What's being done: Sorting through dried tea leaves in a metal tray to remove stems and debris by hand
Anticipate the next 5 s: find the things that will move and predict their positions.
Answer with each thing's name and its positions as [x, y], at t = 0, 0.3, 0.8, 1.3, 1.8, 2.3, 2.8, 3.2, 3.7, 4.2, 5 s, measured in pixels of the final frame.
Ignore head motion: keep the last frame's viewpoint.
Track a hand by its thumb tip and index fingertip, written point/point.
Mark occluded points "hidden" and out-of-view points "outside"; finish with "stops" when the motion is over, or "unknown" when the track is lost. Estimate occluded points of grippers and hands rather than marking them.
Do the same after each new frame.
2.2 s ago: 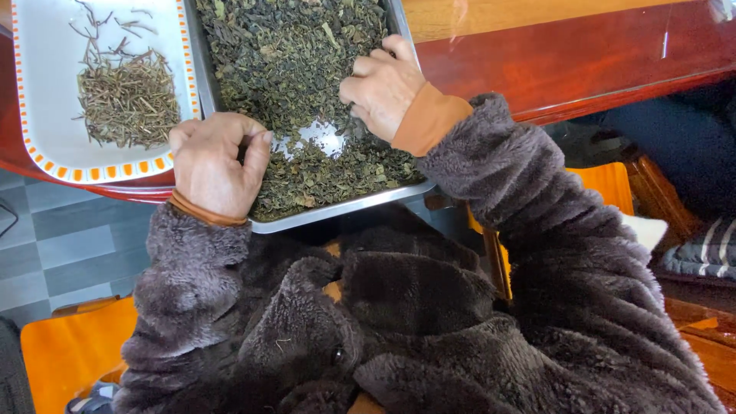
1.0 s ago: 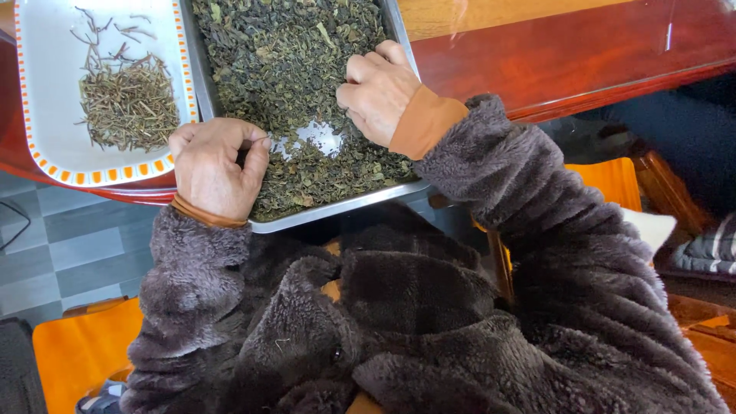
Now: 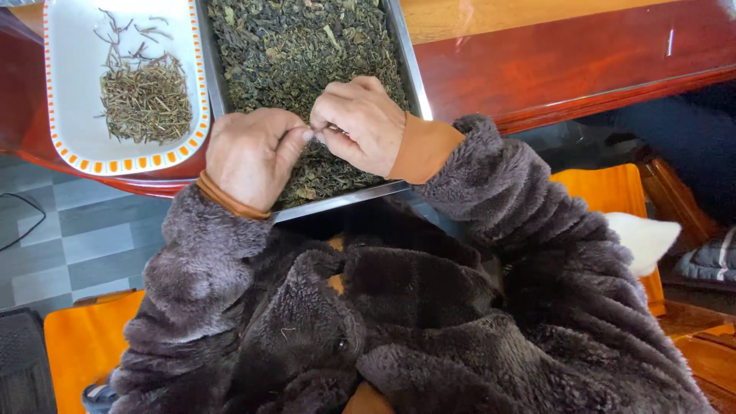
left hand: [310, 127]/[299, 135] [190, 100]/[188, 108] [178, 113]/[174, 107] [181, 113]/[181, 108] [226, 111]/[225, 110] [268, 139]/[274, 120] [259, 125]/[272, 115] [263, 124]/[273, 114] [289, 116]/[278, 111] [283, 109]/[273, 116] [293, 112]/[285, 118]
right hand: [321, 130]/[323, 133] [330, 128]/[281, 131] [334, 85]/[318, 73] [355, 150]/[300, 169] [359, 124]/[325, 125] [389, 89]/[370, 93] [317, 128]/[318, 134] [319, 113]/[320, 113] [335, 106]/[336, 109] [336, 109]/[336, 112] [296, 126]/[295, 108]

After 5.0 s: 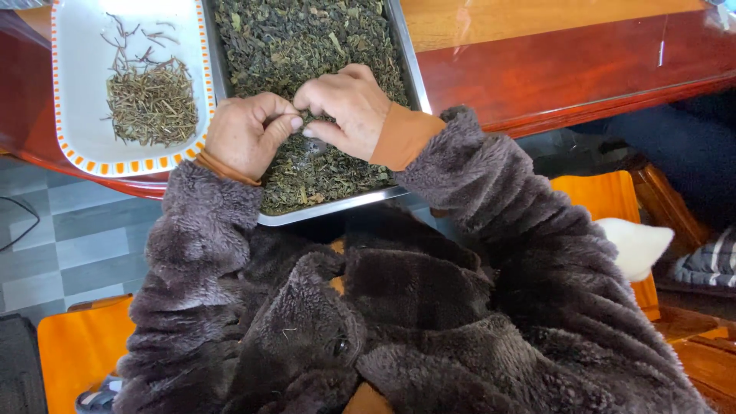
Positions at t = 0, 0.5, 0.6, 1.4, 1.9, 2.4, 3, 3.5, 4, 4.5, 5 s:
left hand: [301, 117]/[293, 122] [306, 128]/[301, 129] [303, 127]/[300, 127] [296, 127]/[301, 108] [293, 129]/[300, 117] [294, 128]/[300, 120] [295, 129]/[300, 121] [299, 128]/[301, 120] [305, 135]/[302, 140] [295, 153]/[294, 151] [253, 147]/[276, 115]
right hand: [303, 130]/[303, 113] [325, 124]/[336, 133] [336, 135]/[342, 139] [355, 116]/[361, 121] [374, 141]/[363, 143] [360, 141]/[354, 150] [364, 128]/[355, 132] [351, 122]/[358, 124] [359, 114]/[353, 118] [348, 137]/[332, 140] [359, 95]/[350, 104]

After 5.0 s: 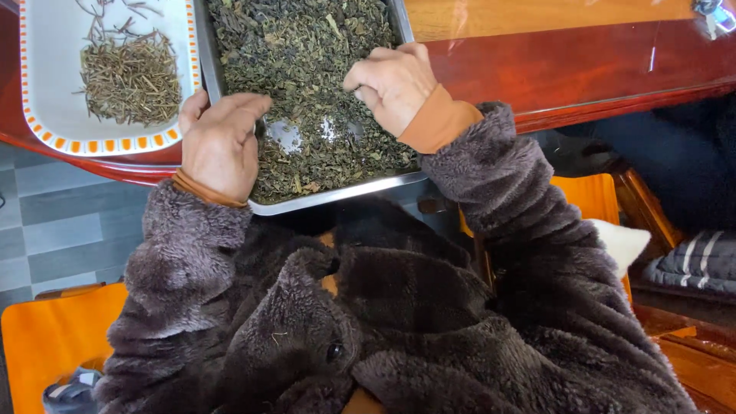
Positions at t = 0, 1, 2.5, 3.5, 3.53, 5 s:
left hand: [243, 134]/[269, 101] [238, 115]/[255, 84] [234, 120]/[259, 92] [308, 114]/[315, 95] [313, 114]/[321, 97] [247, 120]/[241, 103]
right hand: [357, 85]/[347, 94] [330, 117]/[332, 107] [337, 101]/[334, 107] [334, 107]/[330, 112] [333, 109]/[331, 116] [372, 105]/[371, 108]

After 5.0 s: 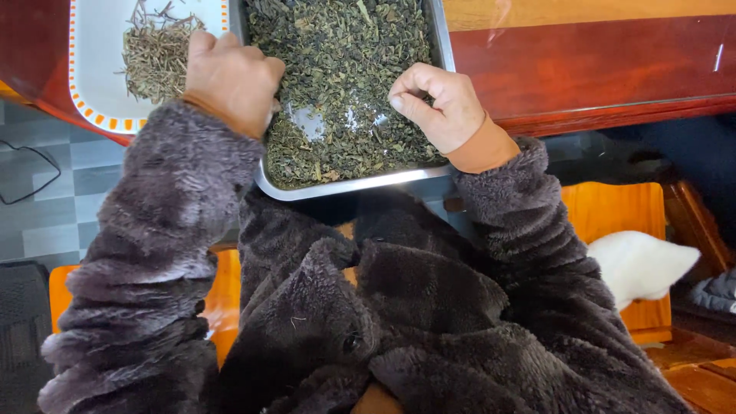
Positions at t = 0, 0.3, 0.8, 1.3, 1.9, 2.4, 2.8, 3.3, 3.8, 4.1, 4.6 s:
left hand: [270, 107]/[265, 89] [330, 76]/[348, 65] [270, 100]/[250, 94] [298, 94]/[291, 95] [305, 81]/[310, 86] [301, 78]/[303, 77] [302, 90]/[299, 108] [280, 87]/[284, 90] [252, 65]/[262, 80] [162, 37]/[169, 43] [79, 58]/[89, 65]
right hand: [393, 96]/[393, 98] [391, 97]/[391, 100] [394, 96]/[392, 99] [393, 97]/[393, 102] [391, 100]/[389, 104] [392, 101]/[392, 106] [392, 100]/[390, 106] [390, 101]/[389, 105] [389, 102]/[389, 106] [390, 102]/[390, 108] [371, 115]/[368, 123]

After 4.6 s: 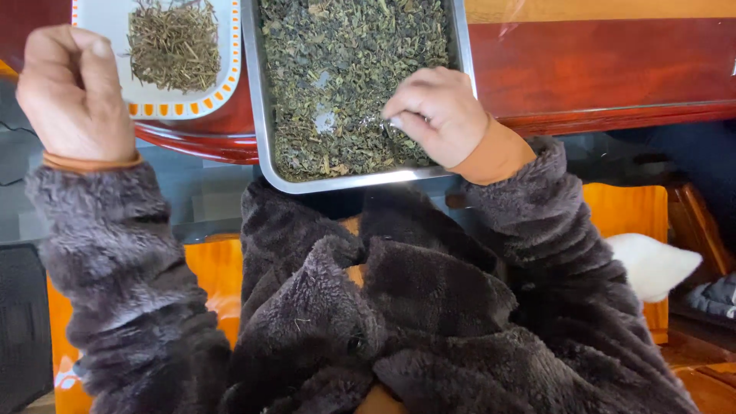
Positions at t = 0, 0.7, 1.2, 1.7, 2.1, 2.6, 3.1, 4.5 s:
thin tea stem: hidden hidden hidden hidden [307, 80] [311, 90] [314, 99] hidden
left hand: [89, 39]/[98, 47] [224, 102]/[229, 107] [295, 69]/[294, 83] [305, 68]/[303, 74] [294, 78]/[295, 88] [305, 89]/[305, 102] [306, 95]/[311, 103] [306, 101]/[308, 99]
right hand: [389, 110]/[385, 118] [373, 92]/[345, 72] [407, 93]/[393, 77] [404, 101]/[394, 82] [426, 81]/[417, 99] [393, 113]/[355, 100] [383, 138]/[345, 134] [361, 84]/[375, 96]

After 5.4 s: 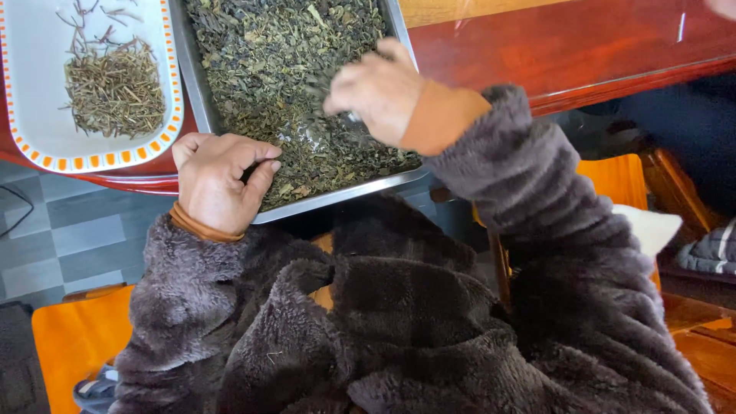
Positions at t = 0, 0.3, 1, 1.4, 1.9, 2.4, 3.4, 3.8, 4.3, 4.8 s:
thin tea stem: hidden hidden hidden hidden hidden [322, 131] [310, 129] [240, 102] hidden hidden
left hand: [277, 159]/[277, 156] [274, 160]/[275, 157] [277, 160]/[277, 159] [283, 150]/[282, 147] [290, 153]/[289, 150] [315, 137]/[314, 128] [304, 124]/[299, 130] [226, 99]/[228, 106] [169, 106]/[165, 98] [250, 137]/[256, 136]
right hand: [363, 114]/[324, 121] [401, 99]/[376, 104] [357, 125]/[360, 130] [345, 127]/[349, 133] [351, 117]/[351, 128] [336, 124]/[333, 132] [311, 132]/[316, 135] [351, 104]/[340, 122] [325, 114]/[325, 129] [323, 98]/[334, 104]

